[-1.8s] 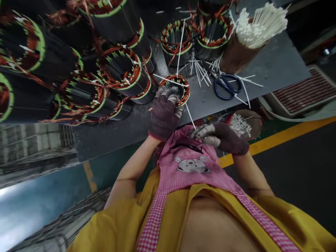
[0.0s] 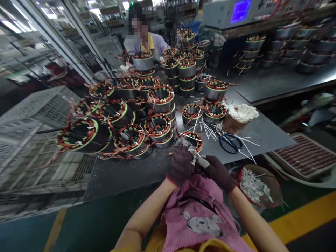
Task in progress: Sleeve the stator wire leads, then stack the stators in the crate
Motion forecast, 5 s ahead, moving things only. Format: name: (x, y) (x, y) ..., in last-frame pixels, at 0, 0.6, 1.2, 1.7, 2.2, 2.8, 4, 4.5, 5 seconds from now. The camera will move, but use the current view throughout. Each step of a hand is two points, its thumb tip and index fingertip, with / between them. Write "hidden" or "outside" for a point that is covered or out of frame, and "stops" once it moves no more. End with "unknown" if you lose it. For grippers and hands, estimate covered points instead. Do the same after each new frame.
thin white insulating sleeve: (198, 156) (197, 157) (201, 153) (200, 155) (200, 155) (200, 155) (200, 156) (196, 148) (200, 149)
left hand: (191, 158)/(192, 153) (192, 156)/(193, 151) (195, 151)/(197, 150) (196, 151)/(197, 152) (197, 152)/(197, 152) (196, 152)/(197, 152) (196, 152)/(197, 151) (193, 152)/(196, 149) (191, 152)/(195, 148)
right hand: (195, 160)/(201, 170) (197, 159)/(199, 169) (202, 162)/(199, 161) (199, 157)/(201, 162) (199, 159)/(200, 162) (199, 158)/(201, 162) (197, 155)/(199, 160) (200, 151)/(199, 155) (197, 155)/(197, 159)

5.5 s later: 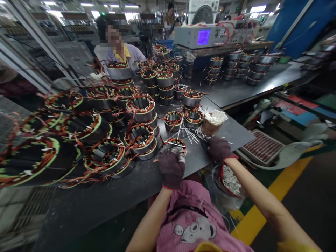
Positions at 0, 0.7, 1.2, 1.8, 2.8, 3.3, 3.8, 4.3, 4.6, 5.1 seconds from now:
small copper-wound stator: (174, 150) (177, 147) (177, 146) (179, 150) (179, 151) (179, 150) (175, 144) (172, 141) (171, 134) (170, 122)
small copper-wound stator: (174, 121) (174, 121) (174, 121) (174, 121) (174, 121) (174, 121) (175, 122) (184, 129) (188, 153) (187, 157)
blue-handled scissors: (205, 143) (210, 151) (208, 144) (212, 143) hidden hidden hidden hidden hidden (209, 144)
left hand: (178, 152)/(179, 150) (181, 158)/(179, 153) (180, 158)/(178, 154) (175, 159)/(175, 159) (179, 160)/(180, 157) (188, 158)/(184, 148) (182, 154)/(177, 147) (180, 150)/(176, 143) unknown
right hand: (206, 144)/(206, 143) (210, 157)/(211, 148) (208, 148)/(213, 143) (215, 146)/(211, 145) (196, 141)/(196, 137) (183, 132)/(181, 124) (167, 131)/(172, 128) (183, 132)/(183, 130) (187, 158)/(188, 156) (189, 166)/(180, 154)

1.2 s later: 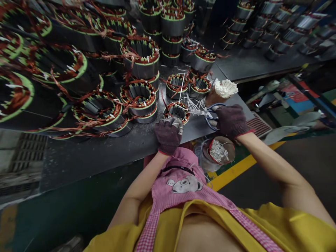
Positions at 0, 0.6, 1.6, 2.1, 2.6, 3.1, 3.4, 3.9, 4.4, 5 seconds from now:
small copper-wound stator: (176, 115) (179, 118) (179, 120) (178, 119) (174, 112) (171, 110) (171, 102) (172, 88) stops
small copper-wound stator: (177, 87) (177, 87) (177, 87) (177, 87) (177, 87) (190, 94) (190, 121) (187, 126) (183, 123) (184, 120)
left hand: (179, 126)/(178, 123) (174, 126)/(174, 126) (180, 127)/(180, 124) (187, 127)/(184, 117) (181, 123)/(177, 116) (180, 119)/(176, 111) unknown
right hand: (209, 120)/(215, 116) (215, 120)/(211, 118) (198, 112)/(198, 108) (187, 99)/(185, 91) (168, 97)/(173, 95) (189, 98)/(189, 96) (188, 125)/(188, 124) (188, 134)/(180, 122) (187, 114)/(183, 107) (183, 131)/(182, 125)

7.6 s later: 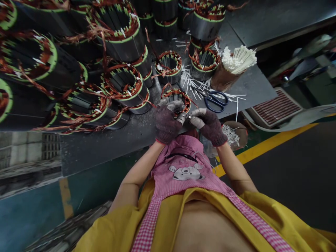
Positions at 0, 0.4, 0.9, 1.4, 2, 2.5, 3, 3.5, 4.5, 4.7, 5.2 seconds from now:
thin white insulating sleeve: (190, 117) (187, 114) (186, 109) (192, 106) (202, 101) (210, 98) (209, 91) stops
left hand: (183, 111)/(180, 107) (184, 111)/(182, 112) (185, 111)/(183, 110) (184, 113)/(181, 111) (178, 120)/(185, 116) (182, 118)/(180, 114) (183, 114)/(183, 113) (184, 116)/(183, 115) stops
right hand: (188, 118)/(187, 119) (186, 116)/(187, 118) (189, 111)/(189, 114) (189, 110)/(190, 116) (188, 118)/(182, 114) (235, 78)/(234, 75) (229, 68)/(227, 69) (228, 71)/(228, 70) (233, 71)/(231, 71) (227, 71)/(228, 68) (241, 74)/(252, 71)

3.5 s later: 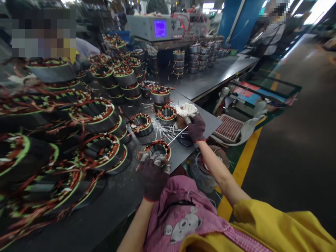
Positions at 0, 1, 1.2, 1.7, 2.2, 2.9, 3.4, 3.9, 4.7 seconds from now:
thin white insulating sleeve: hidden hidden hidden (196, 115) (198, 117) (172, 161) (174, 154) (162, 155) (171, 162)
left hand: (165, 161)/(164, 160) (165, 161)/(164, 159) (164, 161)/(164, 160) (166, 161)/(164, 159) (167, 161)/(164, 158) (173, 163)/(170, 163) (167, 165)/(164, 161) (168, 165)/(165, 164) (168, 161)/(168, 161)
right hand: (185, 119)/(185, 117) (188, 118)/(187, 118) (184, 119)/(184, 117) (194, 119)/(199, 114) (194, 121)/(201, 110) (174, 164)/(173, 155) (185, 177)/(182, 176) (179, 173)/(178, 173) (171, 164)/(173, 166)

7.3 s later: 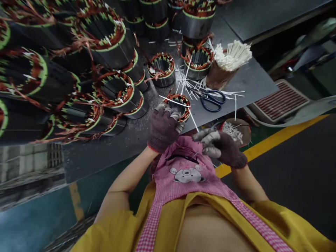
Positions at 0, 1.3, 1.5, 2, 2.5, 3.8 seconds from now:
thin white insulating sleeve: (193, 120) (184, 122) (187, 133) (185, 124) (186, 123) hidden
left hand: (181, 123)/(179, 116) (182, 122)/(182, 119) (183, 123)/(183, 118) (182, 119)/(184, 118) (183, 121)/(183, 121) (184, 114)/(182, 112)
right hand: (202, 151)/(203, 148) (183, 126)/(186, 132) (183, 127)/(187, 133) (184, 131)/(187, 131) (185, 122)/(187, 126) (184, 98)/(179, 93)

